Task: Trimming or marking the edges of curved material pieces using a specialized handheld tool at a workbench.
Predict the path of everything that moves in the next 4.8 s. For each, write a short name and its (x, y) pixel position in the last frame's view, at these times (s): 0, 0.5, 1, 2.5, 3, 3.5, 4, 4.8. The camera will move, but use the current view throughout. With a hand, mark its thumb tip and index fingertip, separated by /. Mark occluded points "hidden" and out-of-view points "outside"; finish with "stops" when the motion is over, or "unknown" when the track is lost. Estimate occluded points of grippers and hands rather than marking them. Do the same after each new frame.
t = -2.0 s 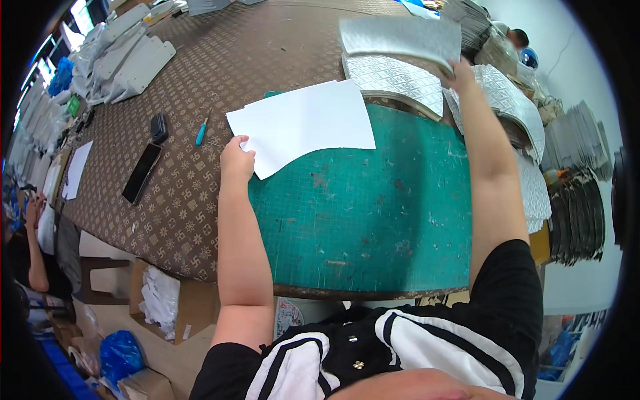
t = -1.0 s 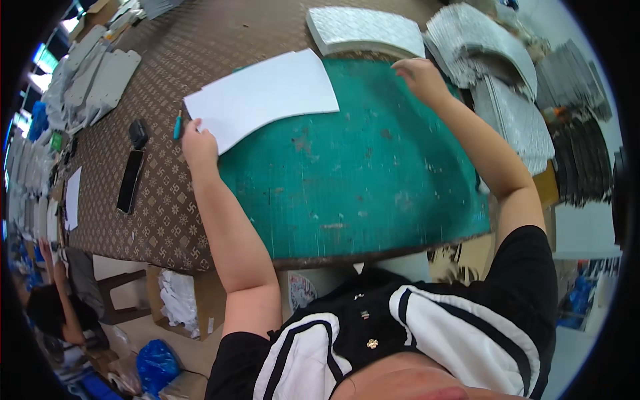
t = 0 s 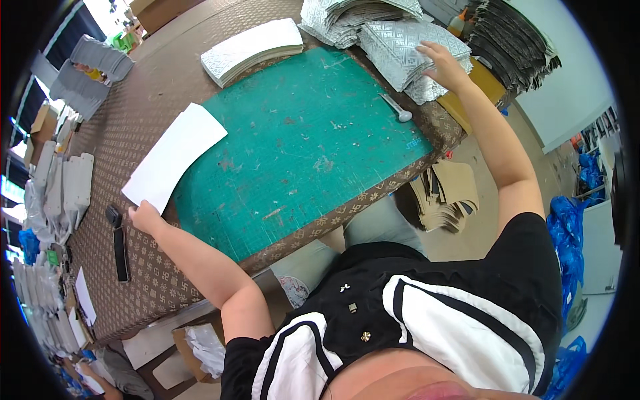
white curved sheets: (176, 153) (180, 154) (176, 153) (164, 170) stops
stack of silver patterned curved pieces with tan backs: (410, 50) (409, 47) (400, 46) (211, 49) (231, 133) (228, 130) (233, 100) (222, 107)
left hand: (140, 202)/(133, 201) (135, 194)/(123, 195) (144, 185)/(135, 185) (182, 120)/(202, 104) (204, 156)/(197, 155) (201, 152)/(189, 154) (191, 136)/(177, 131) (184, 138)/(180, 128)
right hand: (427, 69)/(419, 46) (422, 70)/(406, 52) (419, 69)/(408, 49) outside (276, 75)/(273, 81) (264, 85)/(264, 83) (296, 60)/(290, 51) (292, 58)/(288, 46)

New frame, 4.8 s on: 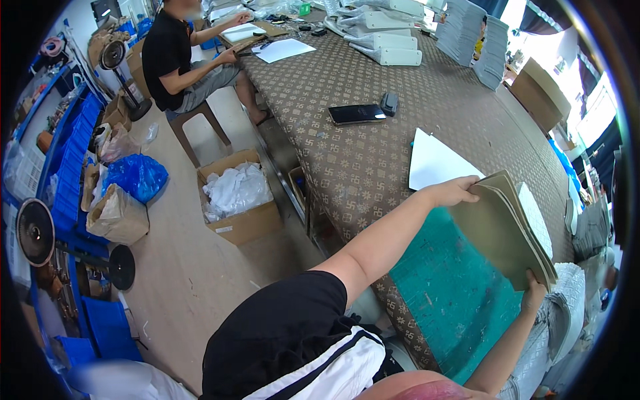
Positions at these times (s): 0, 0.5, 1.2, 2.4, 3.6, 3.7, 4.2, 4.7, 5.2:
stack of silver patterned curved pieces with tan backs: (502, 232) (501, 240) (498, 236) (494, 242) (482, 275) (481, 272) (480, 275) (481, 274) (481, 279)
left hand: (479, 199)/(484, 190) (481, 204)/(484, 183) (478, 203)/(478, 185) (485, 202)/(490, 188) (465, 243)/(462, 219) (460, 243)/(459, 215) (457, 249)/(466, 216) (483, 229)/(490, 216) (490, 230)/(487, 221)
right hand: (527, 272)/(534, 263) (520, 275)/(529, 261) (514, 277)/(520, 264) (525, 282)/(532, 271) (500, 318)/(510, 311) (499, 316)/(509, 309) (499, 317)/(514, 309) (486, 309)/(494, 299) (461, 294)/(465, 284)

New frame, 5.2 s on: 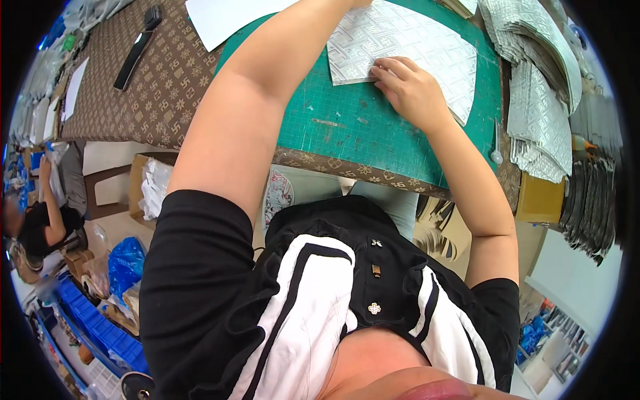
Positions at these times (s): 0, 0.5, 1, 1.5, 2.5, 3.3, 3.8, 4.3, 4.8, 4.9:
left hand: outside outside (391, 2)/outside (454, 39)/(448, 32) (458, 42)/(460, 39) (438, 20)/outside (294, 9)/(289, 14) (305, 6)/(295, 11) (277, 5)/(278, 15) (273, 5)/(274, 17)
right hand: (382, 83)/(376, 70) (380, 83)/(373, 72) (472, 118)/(475, 105) (453, 121)/(457, 114) (449, 121)/(454, 119) (495, 104)/(488, 93) (480, 84)/(475, 70) (481, 86)/(476, 70) (485, 84)/(477, 67) (488, 84)/(478, 68)

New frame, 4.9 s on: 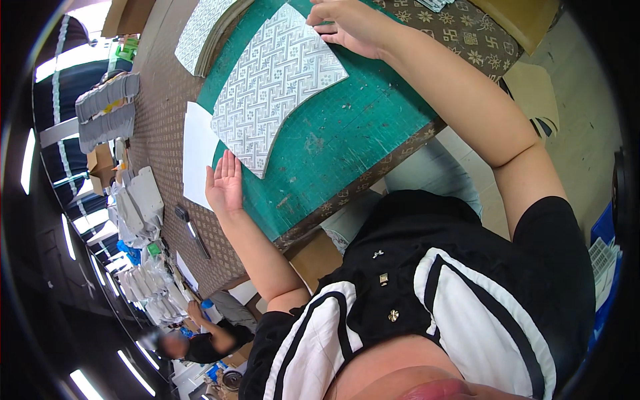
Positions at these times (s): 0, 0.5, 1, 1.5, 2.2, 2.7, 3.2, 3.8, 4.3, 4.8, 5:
left hand: (206, 166)/(221, 158) (205, 168)/(220, 158) (205, 165)/(220, 155) (210, 163)/(221, 156) (216, 136)/(216, 131) (229, 80)/(230, 85) (229, 80)/(228, 80) (227, 88)/(226, 84) (218, 114)/(218, 110) (207, 143)/(227, 128) (207, 141)/(229, 127)
right hand: (307, 19)/(308, 5) (303, 17)/(302, 3) (306, 14)/(300, 7) (310, 32)/(310, 1) (303, 49)/(292, 18) (279, 150)/(265, 154) (279, 154)/(267, 160) (277, 157)/(266, 161) (271, 85)/(255, 77) outside outside

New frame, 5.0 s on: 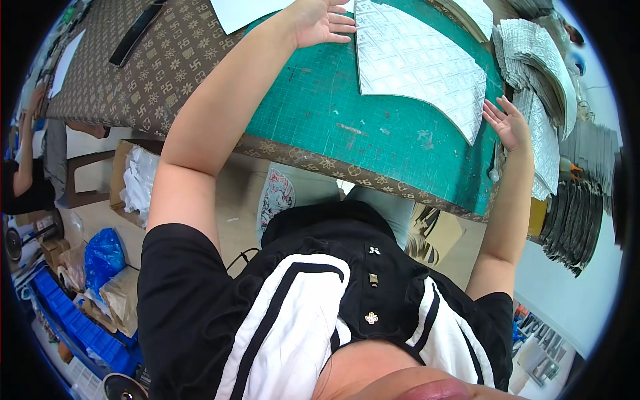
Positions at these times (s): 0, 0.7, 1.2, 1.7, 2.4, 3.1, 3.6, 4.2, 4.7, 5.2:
stack of silver patterned curved pieces with tan backs: (422, 62) (424, 58) (417, 62) (418, 59) (410, 57) (413, 54) (415, 54) (415, 54) (413, 52) (422, 62)
left hand: outside/(347, 14) outside/(354, 11) (403, 116)/(395, 88) (408, 122)/(402, 92) (405, 133)/(400, 86) (409, 135)/(404, 92) (405, 134)/(402, 92) (405, 135)/(402, 92) (405, 134)/(402, 92) (401, 114)/(401, 92)
right hand: (503, 97)/(495, 98) (497, 81)/(497, 81) (378, 14)/(365, 7) (378, 18)/(362, 16) (390, 11)/(379, 6) (381, 5)/outside (381, 8)/outside (380, 6)/outside (378, 4)/outside (395, 6)/outside

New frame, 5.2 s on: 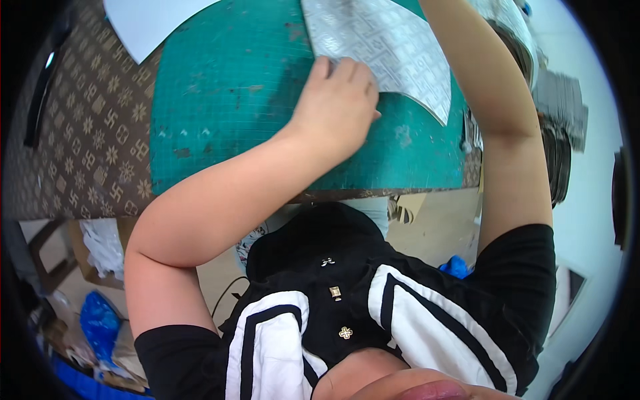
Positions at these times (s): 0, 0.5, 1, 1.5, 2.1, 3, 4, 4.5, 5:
stack of silver patterned curved pieces with tan backs: (385, 45) (393, 48) (397, 58) (355, 39) (392, 54) (373, 38) (368, 36) (367, 37) (369, 45)
left hand: (371, 112)/(367, 86) (351, 87)/(353, 67) (411, 23)/(404, 5) (408, 14)/(396, 5) (414, 44)/(422, 16) outside/(257, 6) outside/(267, 9) outside/(270, 10) (297, 1)/(276, 11)
right hand: outside (448, 112)/(454, 98) (432, 123)/(445, 114) (444, 120)/(455, 109) (453, 93)/(432, 76) (435, 68)/(426, 60) (428, 71)/(433, 61) (429, 73)/(434, 62) (432, 77)/(436, 70)

